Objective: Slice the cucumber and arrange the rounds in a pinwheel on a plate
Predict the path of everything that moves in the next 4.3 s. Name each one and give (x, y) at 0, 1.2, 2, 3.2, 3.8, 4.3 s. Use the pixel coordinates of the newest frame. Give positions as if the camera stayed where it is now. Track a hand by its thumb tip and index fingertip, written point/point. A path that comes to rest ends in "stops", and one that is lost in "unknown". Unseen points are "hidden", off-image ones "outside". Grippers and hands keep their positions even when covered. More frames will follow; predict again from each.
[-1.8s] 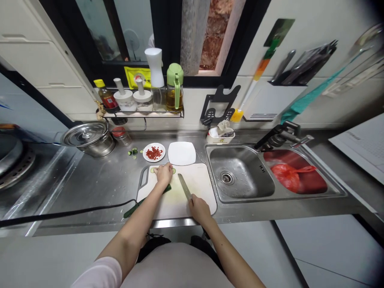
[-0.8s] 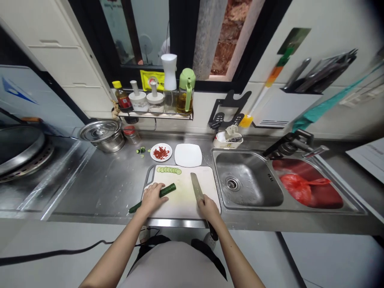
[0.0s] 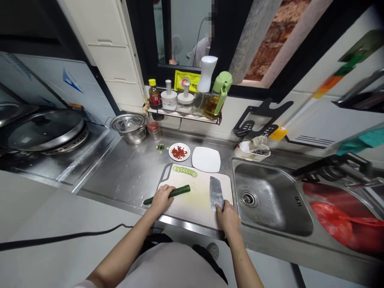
long dark green cucumber: (167, 194) (154, 172) (153, 177) stops
round cucumber slice: hidden hidden hidden (196, 175) (195, 185) (188, 188)
left hand: (171, 197)/(176, 189) (158, 172)/(157, 167) (172, 173)/(171, 167) (195, 176)/(195, 174) (194, 183)/(193, 184) (186, 187)/(185, 187)
right hand: (219, 204)/(224, 203) (164, 174)/(160, 168) (198, 197)/(195, 195) (220, 209)/(218, 203) (223, 212)/(225, 206) (222, 211)/(224, 205)

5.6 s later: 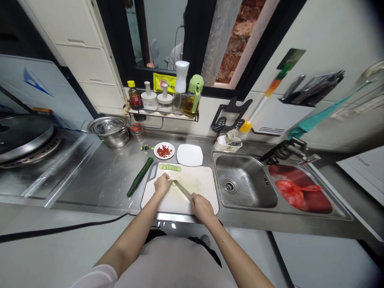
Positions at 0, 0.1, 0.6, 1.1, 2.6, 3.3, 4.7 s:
kitchen knife with black handle: (186, 193) (186, 193) (185, 193) (185, 191) (185, 192) (186, 194) (197, 192)
round cucumber slice: (174, 183) (174, 183) (174, 183) (174, 183) (175, 182) (175, 182) (161, 172)
left hand: (171, 181)/(168, 179) (170, 181)/(169, 179) (170, 181)/(168, 179) (171, 180)/(168, 179) (172, 183)/(171, 181) (173, 183)/(172, 180) (159, 172)/(160, 171)
right hand: (195, 199)/(193, 200) (194, 200)/(192, 200) (195, 201)/(191, 199) (195, 201)/(190, 198) (195, 201)/(190, 199) (197, 206)/(193, 202) (203, 200)/(201, 201)

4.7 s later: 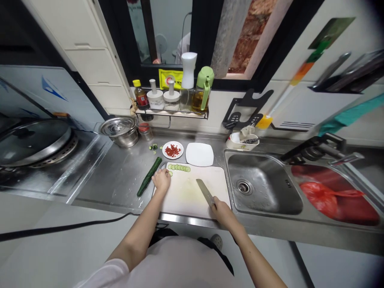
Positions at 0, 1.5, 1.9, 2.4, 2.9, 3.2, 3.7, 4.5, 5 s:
kitchen knife with black handle: (207, 195) (207, 195) (200, 194) (192, 192) (192, 192) (191, 191) (194, 195) (191, 190) (192, 191)
left hand: (167, 173)/(168, 172) (184, 182)/(182, 179) (178, 179)/(179, 177) (177, 177)/(178, 178) (177, 177)/(178, 178) (177, 177)/(178, 178) (177, 178)/(179, 178) (178, 181)/(180, 179) (177, 182)/(180, 179)
right hand: (214, 204)/(212, 204) (215, 205)/(213, 204) (209, 205)/(207, 203) (202, 200)/(198, 198) (202, 200)/(197, 197) (201, 200)/(197, 197) (206, 204)/(200, 201) (201, 199)/(197, 196) (202, 198)/(197, 195)

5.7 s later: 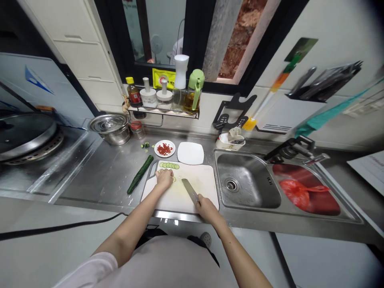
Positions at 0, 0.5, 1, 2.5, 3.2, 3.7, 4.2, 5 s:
kitchen knife with black handle: (192, 193) (194, 193) (194, 192) (195, 190) (185, 191) stops
round cucumber slice: (174, 179) (171, 178) (162, 173) hidden hidden hidden hidden hidden
round cucumber slice: hidden hidden hidden (177, 171) (175, 179) stops
left hand: (170, 178)/(172, 177) (169, 177)/(168, 177) (158, 173)/(159, 173) (173, 170)/(176, 169) (170, 176)/(172, 176) stops
right hand: (199, 202)/(197, 200) (199, 201)/(198, 201) (200, 200)/(198, 200) (200, 200)/(199, 199) (192, 199)/(190, 197) (192, 198)/(189, 196) (191, 198)/(188, 195) (194, 201)/(190, 198)

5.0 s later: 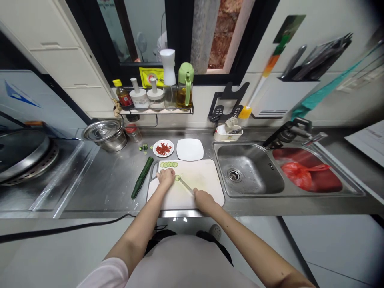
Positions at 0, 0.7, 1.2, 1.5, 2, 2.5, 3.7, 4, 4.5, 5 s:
kitchen knife with black handle: (189, 188) (189, 188) (188, 187) (190, 189) (196, 188) (201, 185) (199, 183) stops
round cucumber slice: hidden hidden hidden hidden hidden hidden hidden (176, 164) (177, 166) (178, 177)
left hand: (173, 175)/(175, 175) (173, 175)/(175, 175) (173, 175)/(174, 175) (173, 175)/(175, 175) (175, 177)/(176, 176) (172, 180)/(174, 179) (170, 170)/(169, 171) (175, 164)/(174, 162) (173, 166)/(175, 165) (174, 174)/(177, 174)
right hand: (199, 197)/(195, 194) (199, 197)/(195, 195) (197, 194)/(193, 193) (201, 198)/(196, 196) (204, 196)/(203, 196) (208, 192)/(206, 192) (205, 190)/(204, 190) stops

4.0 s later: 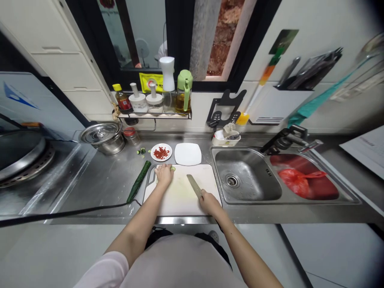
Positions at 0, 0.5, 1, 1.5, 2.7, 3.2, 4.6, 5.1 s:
kitchen knife with black handle: (196, 188) (196, 188) (195, 188) (187, 190) (184, 189) (187, 191) (186, 191) (190, 194)
round cucumber slice: (173, 169) (174, 171) (175, 181) stops
left hand: (172, 169)/(171, 166) (170, 170)/(172, 169) (170, 179)/(174, 179) stops
right hand: (202, 197)/(200, 195) (203, 197)/(201, 196) (202, 197)/(200, 195) (195, 197)/(193, 196) (194, 196)/(190, 194) (197, 199)/(193, 197) (196, 198)/(192, 196) (200, 202)/(197, 201)

